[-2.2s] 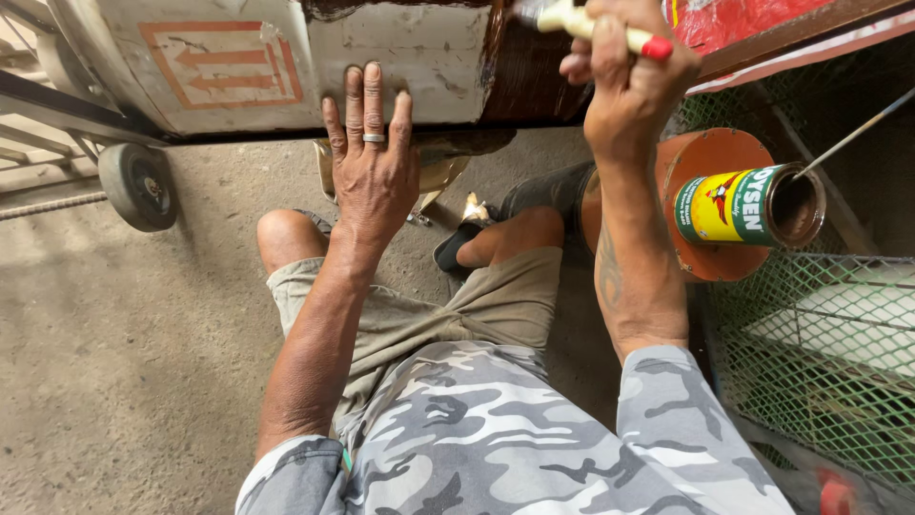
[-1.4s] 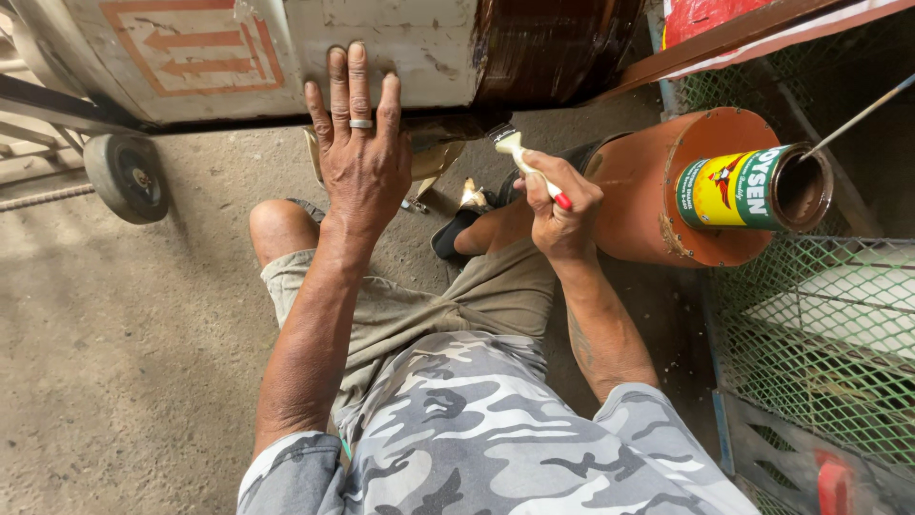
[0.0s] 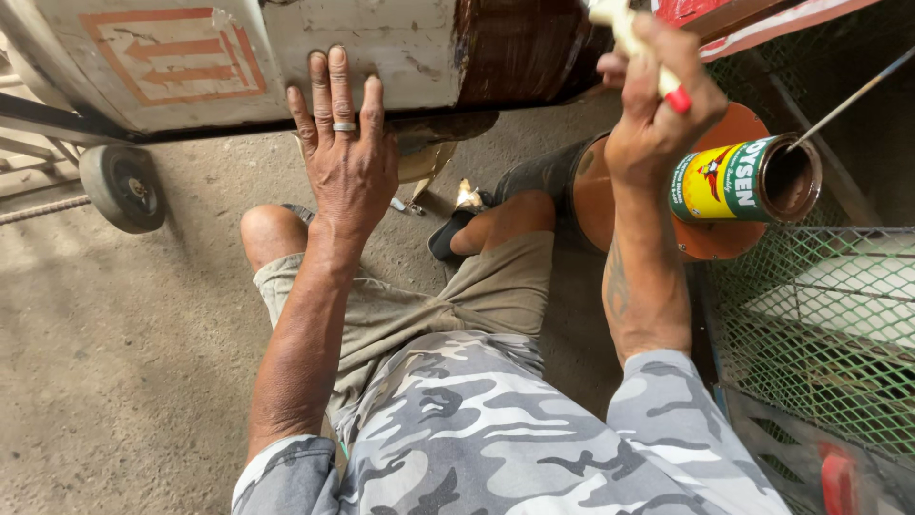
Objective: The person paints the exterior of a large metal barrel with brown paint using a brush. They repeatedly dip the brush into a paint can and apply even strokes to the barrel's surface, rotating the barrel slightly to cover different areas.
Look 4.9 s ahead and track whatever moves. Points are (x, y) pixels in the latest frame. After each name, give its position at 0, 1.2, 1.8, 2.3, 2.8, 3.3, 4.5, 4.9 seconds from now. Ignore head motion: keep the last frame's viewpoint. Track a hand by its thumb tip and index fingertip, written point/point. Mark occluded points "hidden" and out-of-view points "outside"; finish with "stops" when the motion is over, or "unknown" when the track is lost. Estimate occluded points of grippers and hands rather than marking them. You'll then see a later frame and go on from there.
paintbrush with cream handle and red tip: (626, 31) (578, 17) (541, 87) (530, 102) (678, 225) (860, 230) (864, 233) (820, 265)
left hand: (372, 129)/(370, 87) (383, 126)/(376, 78) (391, 127)/(381, 78) (396, 127)/(384, 81) (473, 154)/(480, 116) (692, 239)/(718, 144) (685, 234)/(706, 142) (686, 234)/(710, 144)
right hand: (647, 50)/(633, 26) (609, 33)/(593, 9) (563, 80)/(545, 75) (540, 124)/(536, 101) (700, 252)/(693, 232) (886, 239)/(880, 223) (902, 247)/(878, 228) (864, 295)/(839, 271)

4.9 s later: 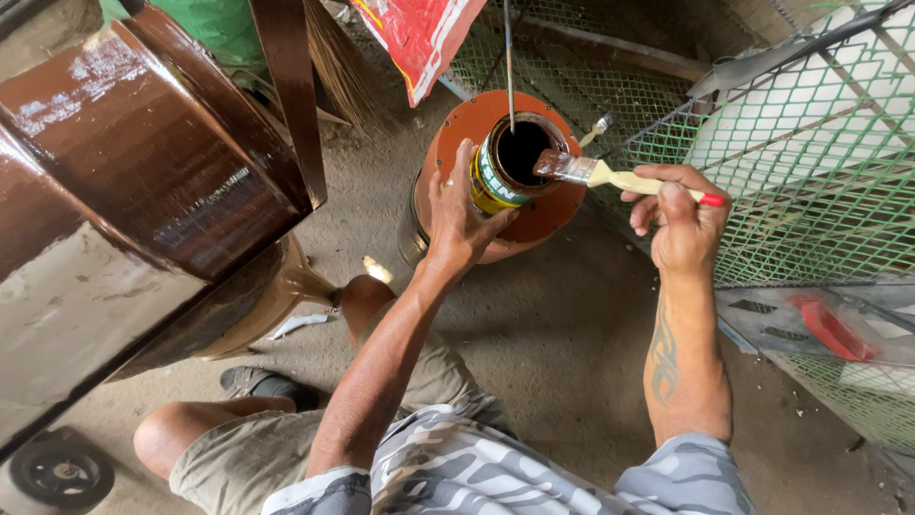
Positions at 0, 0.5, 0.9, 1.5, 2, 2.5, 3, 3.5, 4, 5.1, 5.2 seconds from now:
paintbrush with cream handle and red tip: (620, 179) (645, 190) (638, 179) (593, 189) (211, 262) (208, 303) (132, 268) (156, 268) (226, 308) (198, 295) (220, 302)
left hand: (514, 216)/(463, 140) (516, 215)/(465, 141) (520, 215)/(476, 142) (415, 238)/(367, 187) (105, 346)/(46, 334) (60, 360)/(15, 339) (82, 362)/(36, 335) (78, 367)/(27, 334) (80, 377)/(21, 335) (86, 363)/(17, 339) (87, 365)/(23, 338)
right hand: (670, 184)/(642, 172) (701, 197)/(675, 187) (693, 192)/(670, 182) (644, 212)/(625, 194) (254, 263)/(232, 240) (229, 308)/(225, 290) (150, 277)/(126, 243) (210, 288)/(157, 276) (265, 326)/(228, 316) (231, 308)/(194, 297) (254, 316)/(222, 304)

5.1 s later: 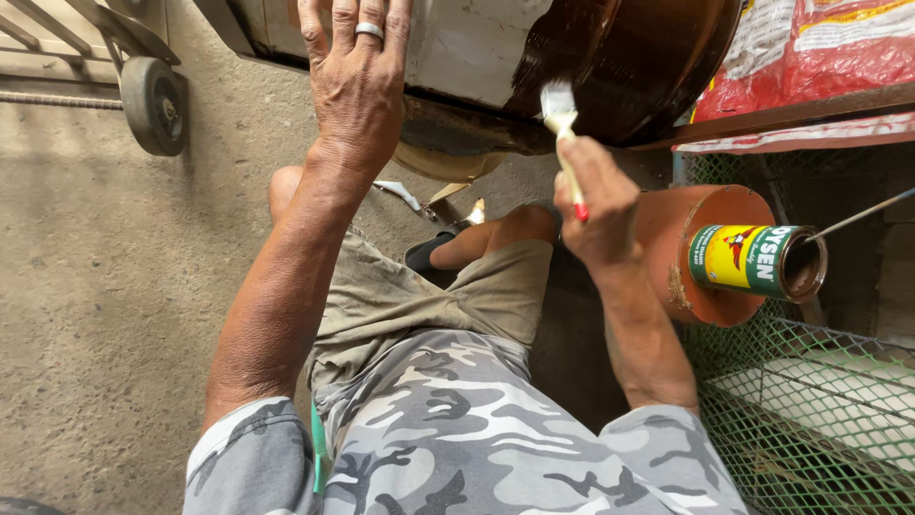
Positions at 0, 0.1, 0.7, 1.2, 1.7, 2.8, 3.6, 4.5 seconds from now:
paintbrush with cream handle and red tip: (565, 137) (550, 154) (617, 98) (618, 73) (546, 172) (505, 160) (501, 141) (571, 5)
left hand: (368, 54)/outside (365, 56)/outside (367, 59)/outside (367, 53)/outside (366, 55)/outside (369, 59)/outside (387, 60)/outside (388, 63)/outside
right hand: (562, 170)/(565, 137) (551, 189)/(555, 158) (635, 105)/(618, 84) (619, 114)/(622, 76) (547, 194)/(546, 166) (510, 174)/(504, 149) (505, 173)/(502, 143) (585, 43)/(578, 4)

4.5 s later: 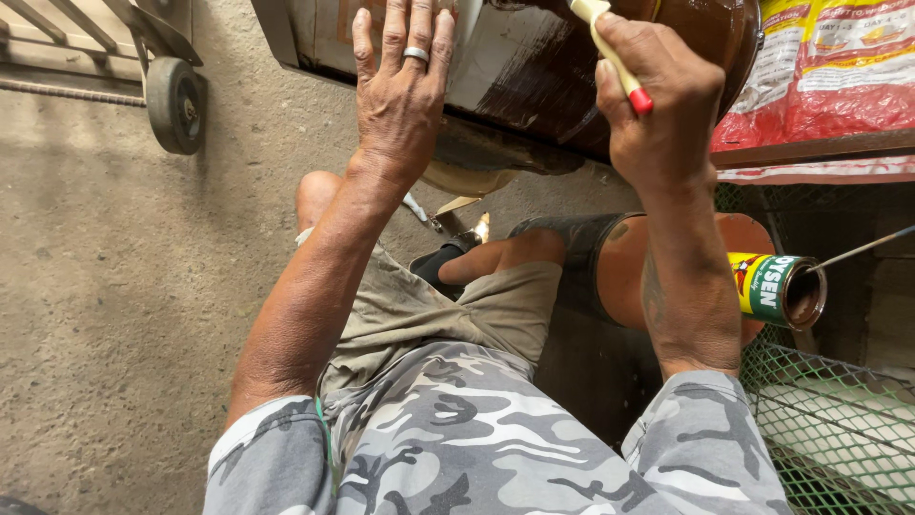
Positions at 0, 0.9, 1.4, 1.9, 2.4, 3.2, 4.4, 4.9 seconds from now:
paintbrush with cream handle and red tip: (602, 31) (559, 35) (474, 162) (539, 63) (478, 161) (526, 89) (520, 121) (547, 83)
left hand: (416, 73)/(438, 16) (419, 72)/(438, 17) (420, 71)/(443, 10) (416, 70)/(439, 6) (409, 68)/outside (419, 66)/(438, 6) stops
right hand: (611, 66)/(609, 31) (570, 57)/(561, 27) (479, 184)/(476, 154) (544, 100)/(549, 62) (481, 175)/(475, 148) (540, 100)/(534, 77) (531, 129)/(524, 110) (544, 121)/(546, 81)

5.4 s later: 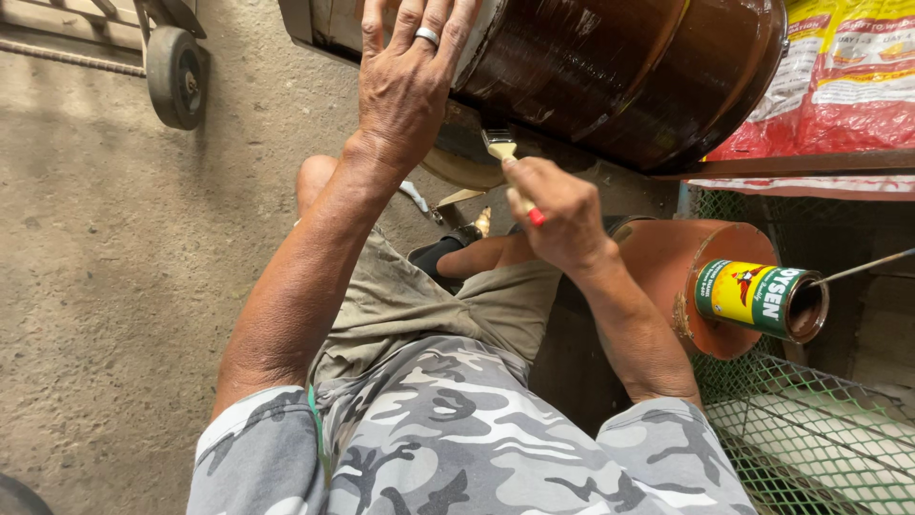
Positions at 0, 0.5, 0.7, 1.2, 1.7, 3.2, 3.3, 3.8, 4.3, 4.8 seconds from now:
paintbrush with cream handle and red tip: (509, 163) (637, 40) (618, 63) (546, 168) (590, 139) (530, 179) (547, 163) (640, 53) (514, 165) (540, 121)
left hand: (424, 47)/outside (417, 52)/outside (426, 55)/outside (420, 54)/(458, 5) (419, 57)/(456, 1) (418, 53)/outside (420, 53)/outside (421, 58)/outside (426, 56)/(456, 1) (426, 57)/(452, 4)
right hand: (511, 180)/(509, 154) (651, 63)/(650, 34) (624, 97)/(626, 67) (544, 197)/(546, 162) (596, 150)/(588, 128) (531, 203)/(530, 171) (547, 181)/(548, 153) (645, 74)/(647, 45) (513, 192)/(513, 160) (544, 139)/(540, 114)

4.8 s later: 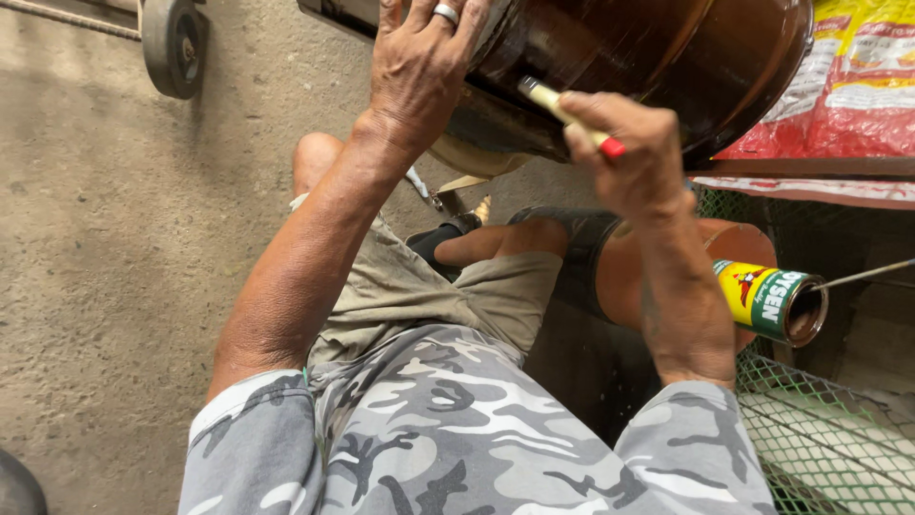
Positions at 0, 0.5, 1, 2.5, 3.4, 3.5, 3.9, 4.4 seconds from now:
paintbrush with cream handle and red tip: (562, 109) (594, 61) (504, 147) (531, 105) (558, 110) (599, 69) (570, 102) (558, 145)
right hand: (565, 128)/(562, 102) (589, 103)/(601, 56) (508, 178)/(504, 147) (535, 122)/(534, 94) (567, 122)/(563, 96) (617, 77)/(606, 52) (563, 143)/(566, 106) (563, 160)/(561, 134)

